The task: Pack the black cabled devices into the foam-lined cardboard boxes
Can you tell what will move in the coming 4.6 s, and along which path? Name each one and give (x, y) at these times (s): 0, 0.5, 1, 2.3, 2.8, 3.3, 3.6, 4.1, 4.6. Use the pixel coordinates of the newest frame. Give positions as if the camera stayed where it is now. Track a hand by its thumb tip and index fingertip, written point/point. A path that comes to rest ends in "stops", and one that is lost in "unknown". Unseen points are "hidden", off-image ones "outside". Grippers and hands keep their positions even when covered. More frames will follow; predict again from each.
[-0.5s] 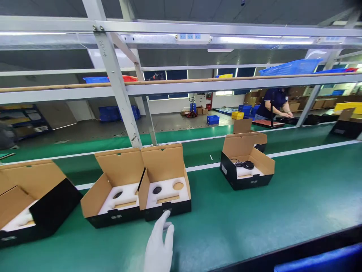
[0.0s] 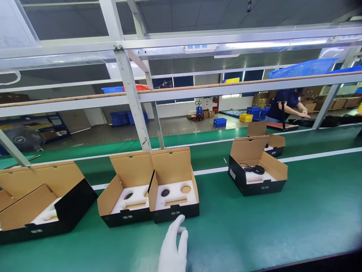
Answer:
black round cabled device: hidden (247, 214) (200, 207) (210, 204) (188, 176) (182, 187) (173, 182) (176, 185) (186, 188)
left hand: (182, 230)/(181, 218) (227, 222)/(221, 205) (181, 195)/(196, 194) unknown

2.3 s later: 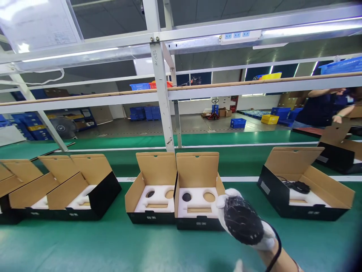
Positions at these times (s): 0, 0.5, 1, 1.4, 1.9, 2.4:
black round cabled device: (243, 220) (211, 181) (205, 193) (199, 188) (198, 188) (206, 193)
right hand: (261, 227)/(226, 195) (208, 189)/(206, 175) (204, 196)/(203, 193) (195, 184)/(186, 166) unknown

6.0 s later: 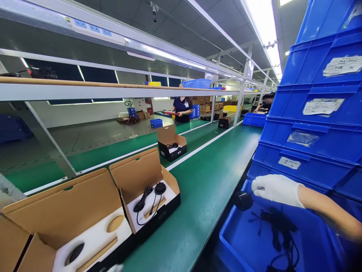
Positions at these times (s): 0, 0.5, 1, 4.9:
black round cabled device: (243, 200) (172, 234) (145, 243) (123, 217)
right hand: (256, 172)/(269, 184) (170, 228)/(170, 232) unknown

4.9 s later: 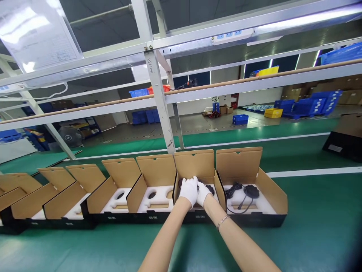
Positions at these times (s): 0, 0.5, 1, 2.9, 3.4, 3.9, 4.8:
black round cabled device: (208, 190) (207, 189) (206, 190) (274, 182) stops
black round cabled device: hidden hidden hidden hidden hidden outside (238, 210)
foam-lined black cardboard box: (249, 194) (249, 194) (242, 180) (251, 135) stops

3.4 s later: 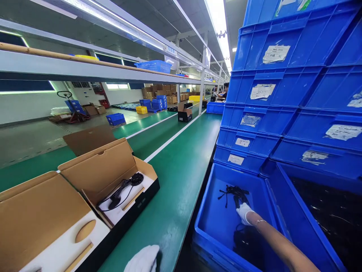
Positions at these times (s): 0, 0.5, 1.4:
black round cabled device: (240, 208) (225, 194) outside
right hand: (242, 222)/(241, 217) (233, 191)/(236, 194) outside

